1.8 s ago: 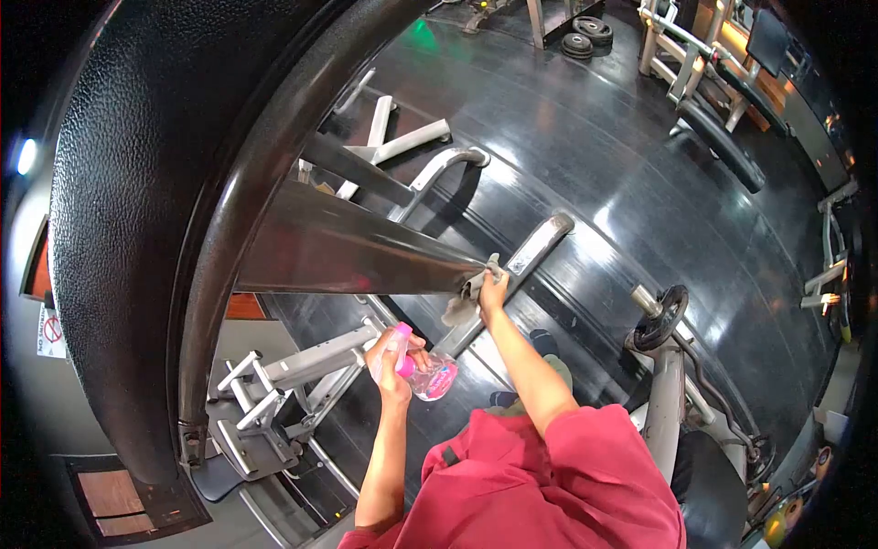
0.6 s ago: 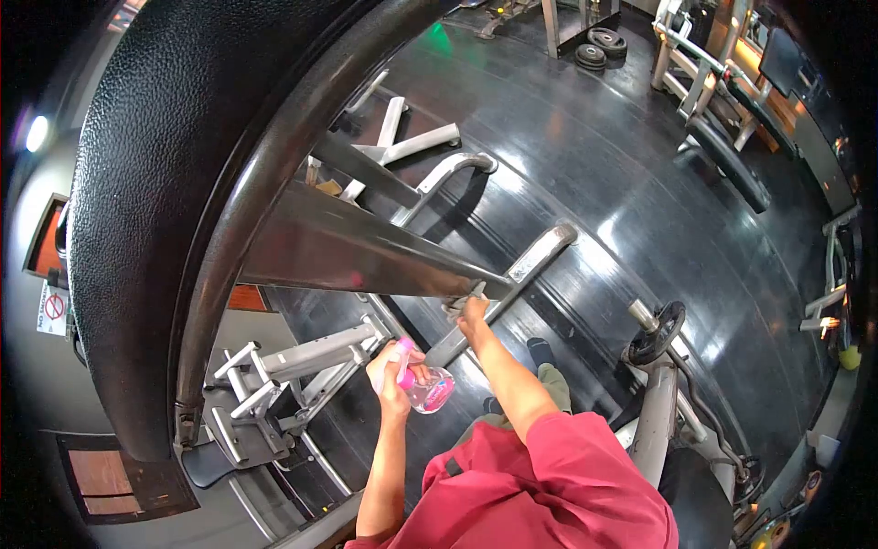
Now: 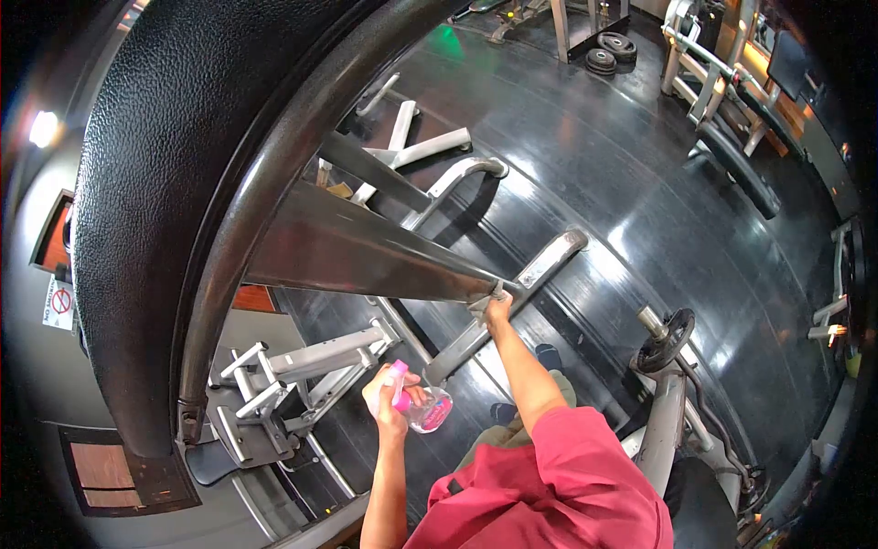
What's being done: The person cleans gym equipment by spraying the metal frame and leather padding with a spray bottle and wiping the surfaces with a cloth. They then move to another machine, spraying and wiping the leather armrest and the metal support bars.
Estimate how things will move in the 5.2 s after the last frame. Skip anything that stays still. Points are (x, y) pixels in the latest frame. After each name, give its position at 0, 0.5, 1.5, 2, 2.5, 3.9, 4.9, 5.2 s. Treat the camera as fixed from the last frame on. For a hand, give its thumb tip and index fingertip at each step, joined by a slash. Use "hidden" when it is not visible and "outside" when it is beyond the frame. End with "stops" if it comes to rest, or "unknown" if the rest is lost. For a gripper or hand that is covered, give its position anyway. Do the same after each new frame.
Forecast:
clear spray bottle with pink nozzle: (418, 404) (437, 411) (557, 377) (653, 303) (685, 204) (653, 78) (780, 104) (780, 66)
grey cleaning cloth: (484, 302) (476, 318) (633, 352) (694, 322) (725, 242) (600, 52) (725, 69) outside
left hand: (387, 379)/(410, 377) (408, 381)/(433, 382) (578, 335)/(579, 347) (674, 265)/(671, 283) (699, 182)/(696, 197) (626, 60)/(627, 75) (806, 103)/(773, 111) unknown
right hand: (488, 289)/(497, 286) (483, 305)/(494, 292) (638, 344)/(647, 332) (706, 313)/(704, 311) (729, 235)/(730, 234) (600, 49)/(588, 50) (728, 83)/(722, 49) unknown

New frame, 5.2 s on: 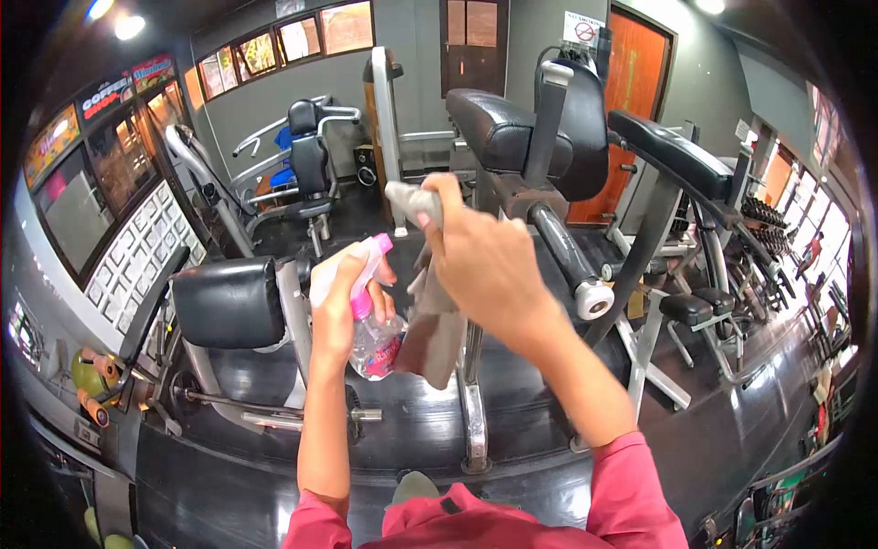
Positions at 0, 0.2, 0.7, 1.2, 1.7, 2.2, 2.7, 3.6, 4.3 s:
clear spray bottle with pink nozzle: (370, 325) (396, 287) (450, 215) (449, 206) (454, 205) (447, 212) (455, 213) (451, 218) (439, 232)
grey cleaning cloth: (431, 281) (495, 218) (606, 165) (509, 163) (506, 140) (495, 154) (501, 157) (510, 192) (512, 210)
left hand: (352, 247)/(383, 268) (395, 197)/(419, 231) (478, 144)/(481, 177) (460, 146)/(470, 176) (456, 149)/(471, 175) (449, 156)/(463, 182) (461, 155)/(472, 183) (456, 163)/(471, 191) (441, 178)/(456, 203)
right hand: (430, 218)/(440, 196) (481, 141)/(492, 115) (584, 114)/(578, 92) (526, 181)/(514, 172) (517, 158)/(508, 146) (513, 168)/(507, 158) (520, 166)/(514, 157) (527, 190)/(505, 181) (534, 207)/(505, 191)

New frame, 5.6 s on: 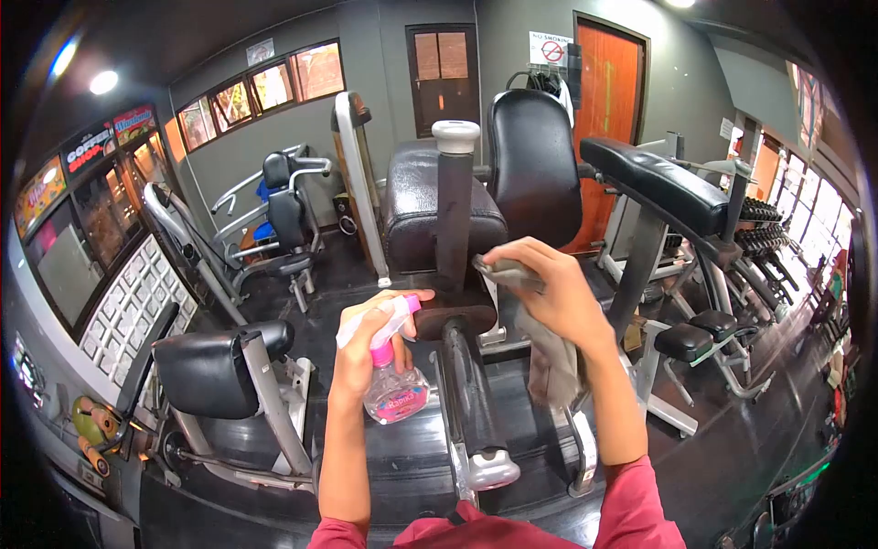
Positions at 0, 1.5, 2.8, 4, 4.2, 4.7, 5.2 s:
clear spray bottle with pink nozzle: (390, 375) (405, 389) (381, 417) (391, 440) (389, 437) (385, 458) (382, 434)
grey cleaning cloth: (540, 323) (517, 351) (425, 334) (552, 355) (548, 305) (493, 386) (505, 410)
left hand: (388, 304)/(423, 297) (380, 320)/(407, 297) (333, 358)/(377, 346) (393, 358)/(419, 390) (401, 349)/(423, 389) (370, 380)/(407, 414) (349, 353)/(394, 373)
right hand: (510, 296)/(489, 268) (503, 324)/(511, 297) (429, 324)/(403, 337) (539, 335)/(493, 324) (535, 321)/(498, 301) (492, 382)/(444, 389) (514, 400)/(470, 418)

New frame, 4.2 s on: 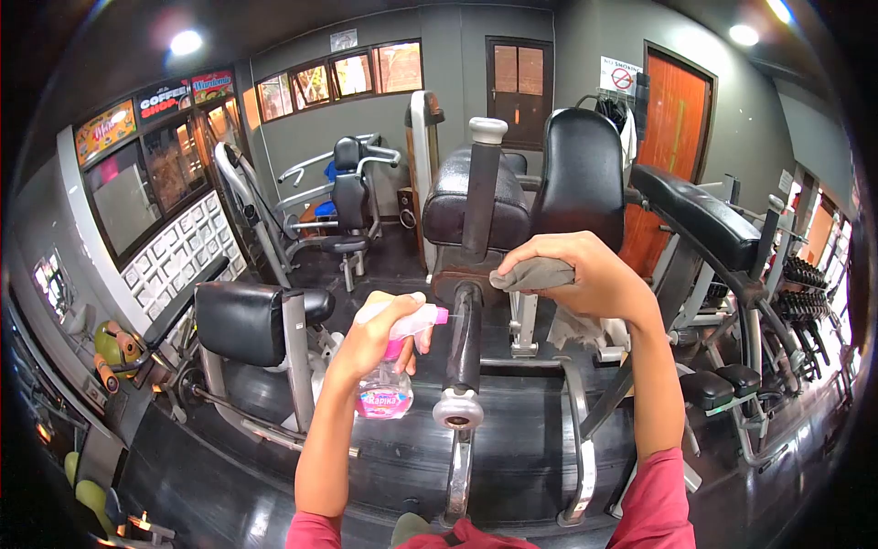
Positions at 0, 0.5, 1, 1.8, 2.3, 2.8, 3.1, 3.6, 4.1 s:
clear spray bottle with pink nozzle: (386, 373) (375, 385) (381, 368) (406, 390) (401, 385) (400, 389) (406, 390) (403, 393) (408, 400)
grey cleaning cloth: (549, 284) (485, 344) (490, 367) (496, 356) (478, 373) (509, 402) (474, 314) (488, 361) (505, 449)
left hand: (415, 296)/(427, 341) (381, 311)/(406, 355) (371, 289)/(406, 320) (406, 386)/(414, 355) (440, 419)/(423, 367) (459, 416)/(423, 370) (466, 411)/(427, 372) (466, 407)/(426, 371) (465, 401)/(429, 373)
right hand: (537, 299)/(503, 270) (486, 343)/(440, 334) (501, 364)/(454, 361) (477, 336)/(475, 308) (467, 345)/(479, 318) (495, 352)/(474, 336) (471, 323)/(454, 327) (464, 354)/(444, 347) (490, 419)/(478, 393)

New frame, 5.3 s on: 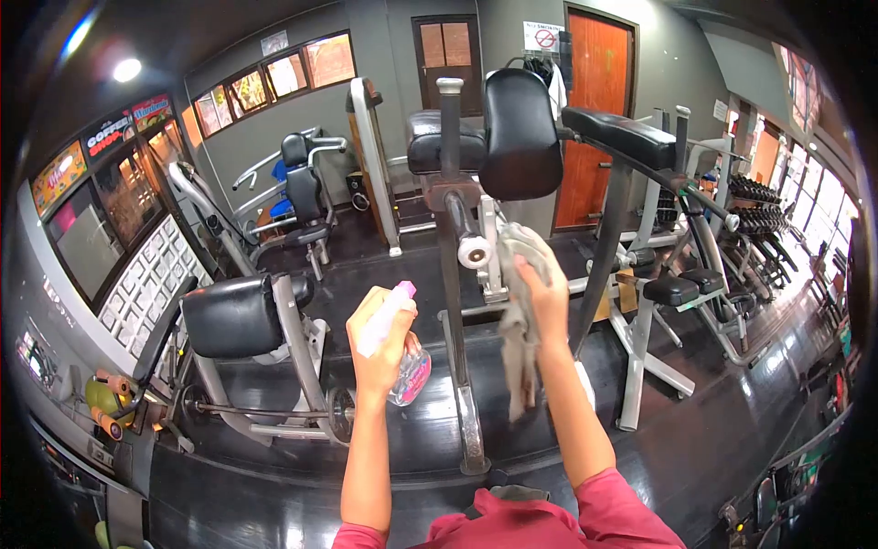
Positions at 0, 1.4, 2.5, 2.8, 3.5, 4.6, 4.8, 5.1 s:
clear spray bottle with pink nozzle: (405, 357) (517, 223) (503, 192) (510, 186) (505, 191) (509, 163) stops
grey cleaning cloth: (519, 302) (542, 201) (495, 169) (488, 159) (478, 166) (468, 144) (467, 157) (462, 147)
left hand: (411, 303)/(412, 311) (495, 165)/(494, 181) (489, 156)/(484, 172) (491, 155)/(483, 175) (483, 155)/(469, 178) (490, 133)/(482, 157) stops
right hand: (514, 263)/(515, 235) (530, 186)/(525, 165) (489, 159)/(490, 147) (481, 165)/(484, 146) (482, 174)/(478, 161) (465, 152)/(466, 132) (466, 170)/(471, 146) (458, 157)/(463, 138)

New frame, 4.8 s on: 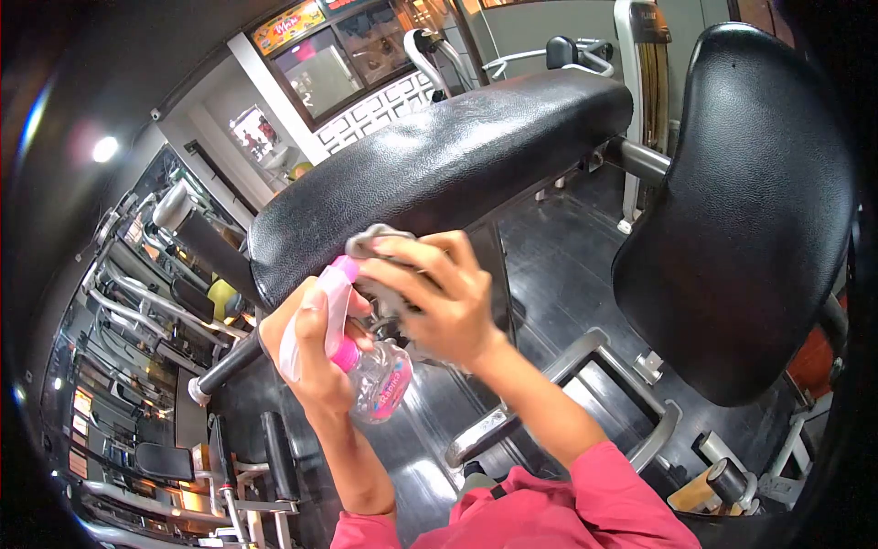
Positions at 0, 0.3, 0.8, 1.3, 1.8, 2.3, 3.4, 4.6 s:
clear spray bottle with pink nozzle: (362, 364) (372, 362) (429, 324) (473, 298) (472, 293) (509, 256) (550, 220) (571, 194)
grey cleaning cloth: (384, 268) (451, 221) (469, 243) (549, 190) (539, 170) (536, 180) (578, 142) (610, 126)
left hand: (307, 290)/(359, 298) (314, 289)/(366, 299) (408, 236)/(426, 263) (461, 208)/(468, 229) (454, 211)/(465, 232) (532, 199)/(510, 221) (576, 193)/(569, 196) (591, 138)/(586, 145)
right hand: (403, 282)/(369, 260) (438, 237)/(426, 211) (481, 248)/(462, 224) (530, 197)/(541, 156) (524, 187)/(525, 155) (544, 200)/(541, 159) (578, 153)/(584, 128) (603, 139)/(623, 110)

